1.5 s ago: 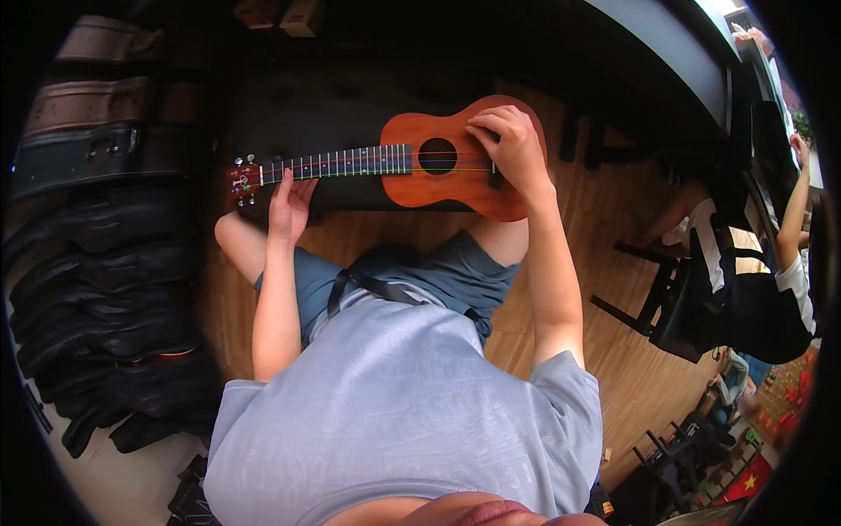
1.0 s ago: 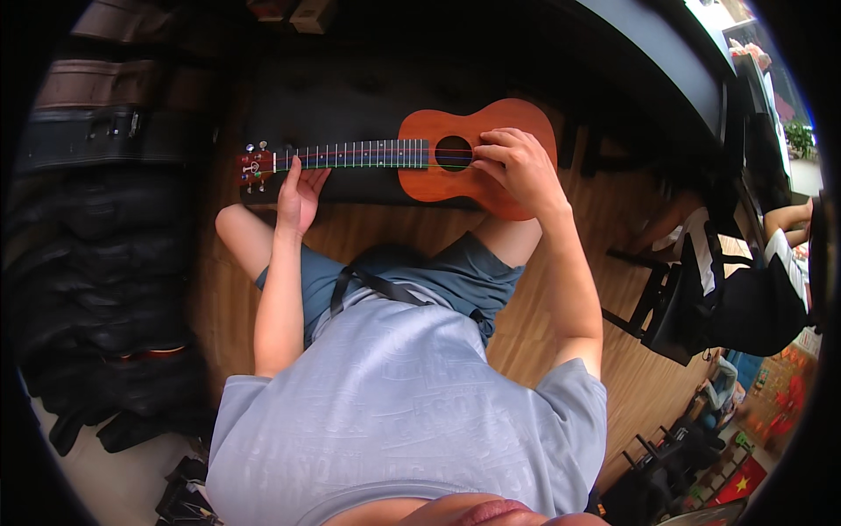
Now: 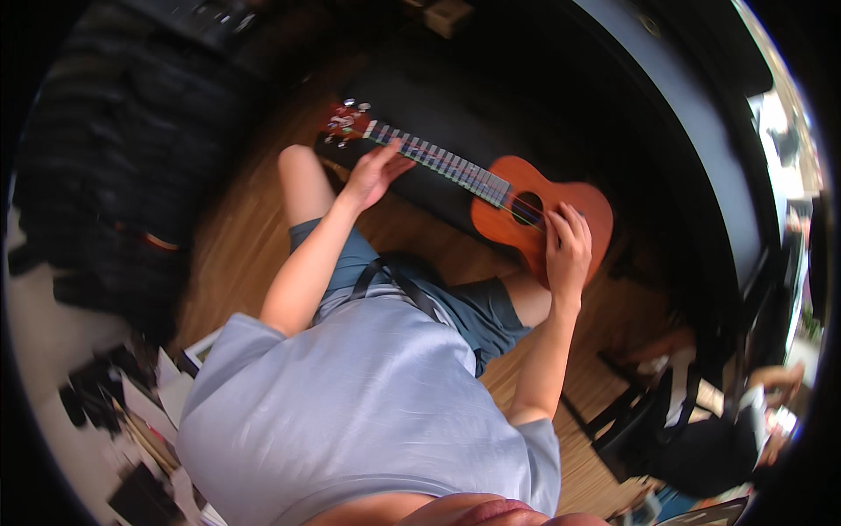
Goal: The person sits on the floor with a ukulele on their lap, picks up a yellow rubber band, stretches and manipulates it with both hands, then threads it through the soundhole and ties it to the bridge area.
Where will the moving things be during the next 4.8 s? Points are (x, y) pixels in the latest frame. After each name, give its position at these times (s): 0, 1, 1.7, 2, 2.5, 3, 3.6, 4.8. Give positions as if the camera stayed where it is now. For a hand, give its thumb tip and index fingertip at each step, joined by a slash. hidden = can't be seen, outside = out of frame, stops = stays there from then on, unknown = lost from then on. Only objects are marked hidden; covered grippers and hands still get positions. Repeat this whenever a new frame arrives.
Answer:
left hand: (393, 143)/(405, 145) (396, 144)/(410, 147) (409, 149)/(418, 179) (426, 176)/(416, 130) (454, 219)/(459, 167) (507, 253)/(522, 200) (555, 287)/(579, 235) (510, 252)/(528, 205)
right hand: (556, 222)/(556, 212) (579, 218)/(586, 210) (605, 238)/(620, 242) stops

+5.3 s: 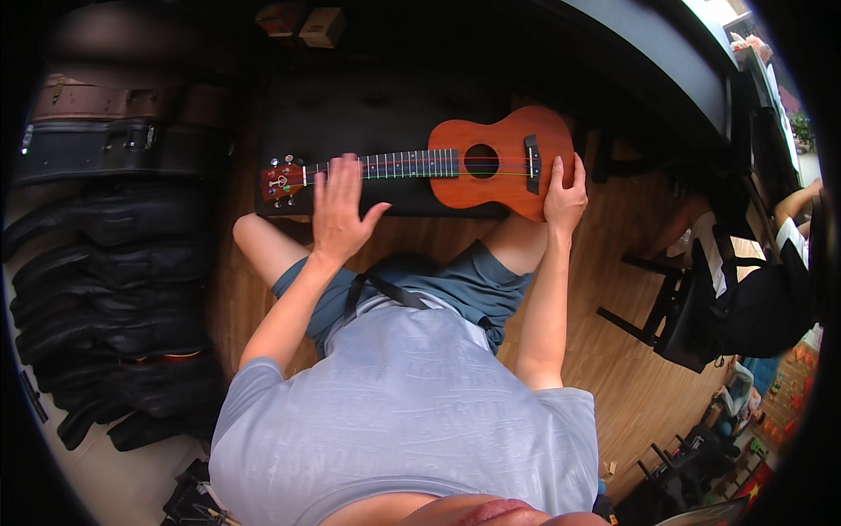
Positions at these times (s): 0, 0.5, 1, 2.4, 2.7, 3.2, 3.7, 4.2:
left hand: (383, 203)/(355, 161) (369, 206)/(328, 168) (411, 208)/(371, 160) unknown

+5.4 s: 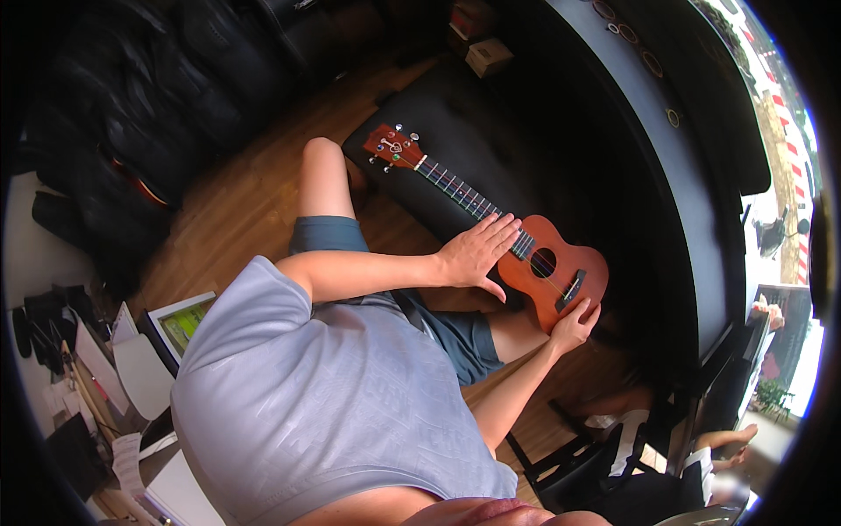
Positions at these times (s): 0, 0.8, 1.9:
left hand: (504, 298)/(516, 229) (384, 142)/(370, 119) (352, 123)/(346, 124)
right hand: (590, 301)/(599, 305) (589, 302)/(599, 307) (665, 119)/(665, 124)

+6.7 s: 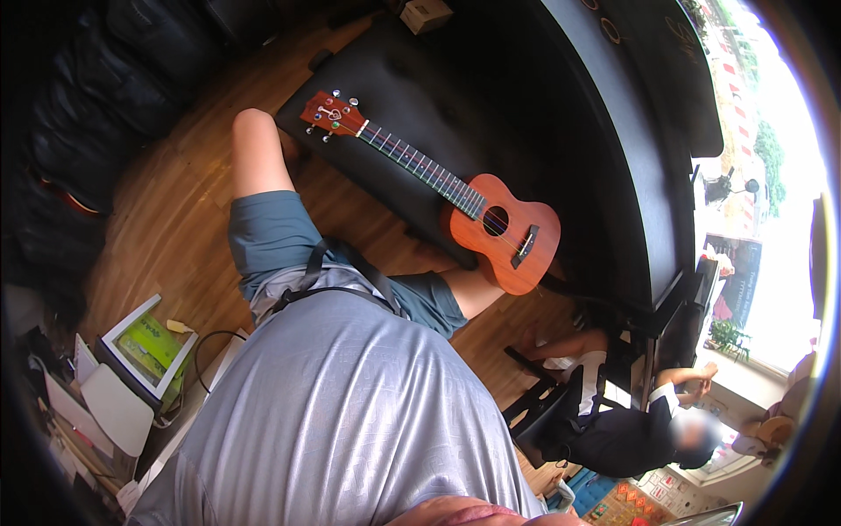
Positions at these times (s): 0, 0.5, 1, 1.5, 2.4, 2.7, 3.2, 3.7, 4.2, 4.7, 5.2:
yellow rubber band: hidden (615, 37) (673, 315) (576, 217) (635, 82) (635, 79) (631, 83) (631, 84) (631, 84) (631, 84) hidden
small white ring: hidden hidden hidden hidden outside outside outside outside (570, 5) (524, 153) (467, 225)
right hand: (674, 435)/(680, 421) (678, 466)/(688, 451) (667, 348)/(666, 333) (566, 209)/(566, 209) (632, 86)/(632, 88) (634, 80)/(633, 84) (631, 85)/(639, 83) outside (563, 2)/(568, 11) (535, 147)/(522, 144) (473, 235)/(469, 220)

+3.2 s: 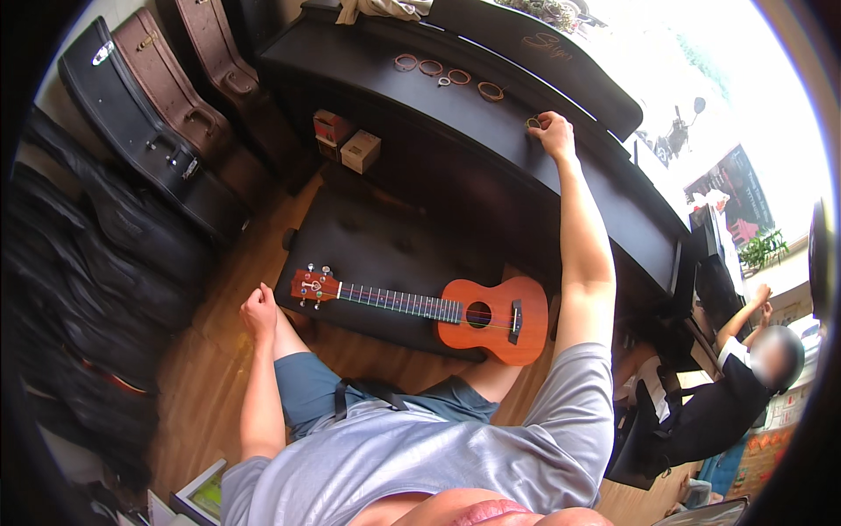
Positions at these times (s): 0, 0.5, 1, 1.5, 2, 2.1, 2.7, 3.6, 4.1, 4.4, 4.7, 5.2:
small white ring: (444, 82) (444, 82) (450, 93) (453, 262) (432, 339) (435, 339) (436, 340) (440, 345) (444, 352) (437, 353) (438, 355) (443, 355)
left hand: (264, 284)/(264, 304) (264, 283)/(265, 303) (263, 284)/(265, 303) (249, 284)/(258, 302) (423, 335)/(427, 329) (421, 333)/(429, 326) (419, 334)/(431, 323) (426, 344)/(434, 330) (425, 351)/(437, 339) (422, 351)/(429, 338) (419, 351)/(431, 342) (424, 353)/(436, 341)
right hand: (534, 126)/(540, 118) (436, 90)/(447, 81) (444, 93)/(453, 97) (463, 250)/(452, 253) (444, 342)/(437, 332) (449, 346)/(443, 336) (457, 355)/(454, 341) (452, 354)/(447, 340) (450, 354)/(445, 345) (444, 358)/(438, 348) (446, 358)/(440, 350) (451, 358)/(446, 349)

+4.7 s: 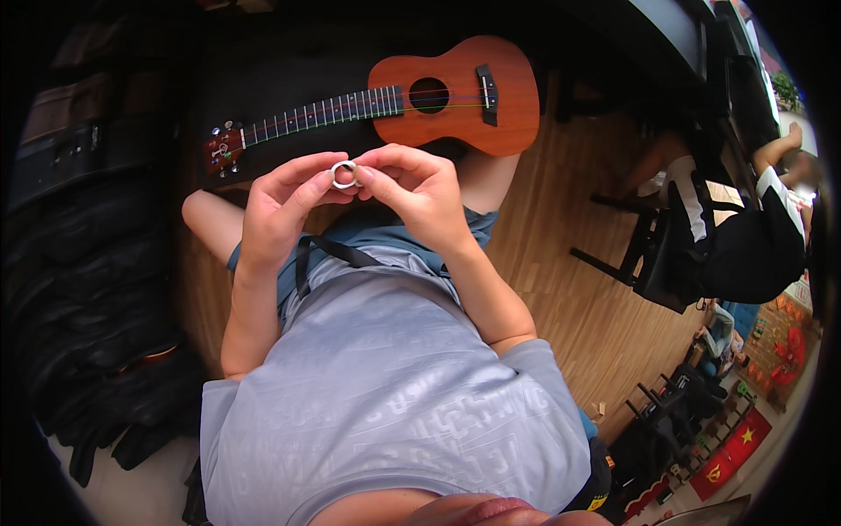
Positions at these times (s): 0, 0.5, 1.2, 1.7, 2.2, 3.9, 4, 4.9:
yellow rubber band: outside outside outside outside outside (348, 12) (341, 34) (344, 146)
small white ring: (344, 175) (355, 171) (360, 171) (354, 170) (363, 151) (407, 8) (399, 31) (420, 192)
left hand: (323, 177)/(341, 155) (330, 177)/(348, 152) (329, 172)/(350, 153) (332, 172)/(344, 153) (339, 168)/(337, 142) (217, 159)/(228, 147) (230, 150)/(242, 135) (289, 184)/(319, 160)
right hand: (364, 174)/(355, 163) (373, 171)/(365, 159) (376, 169)/(369, 157) (367, 186)/(361, 160) (379, 149)/(377, 144) (351, 2)/outside (343, 30)/(353, 24) (360, 191)/(371, 164)

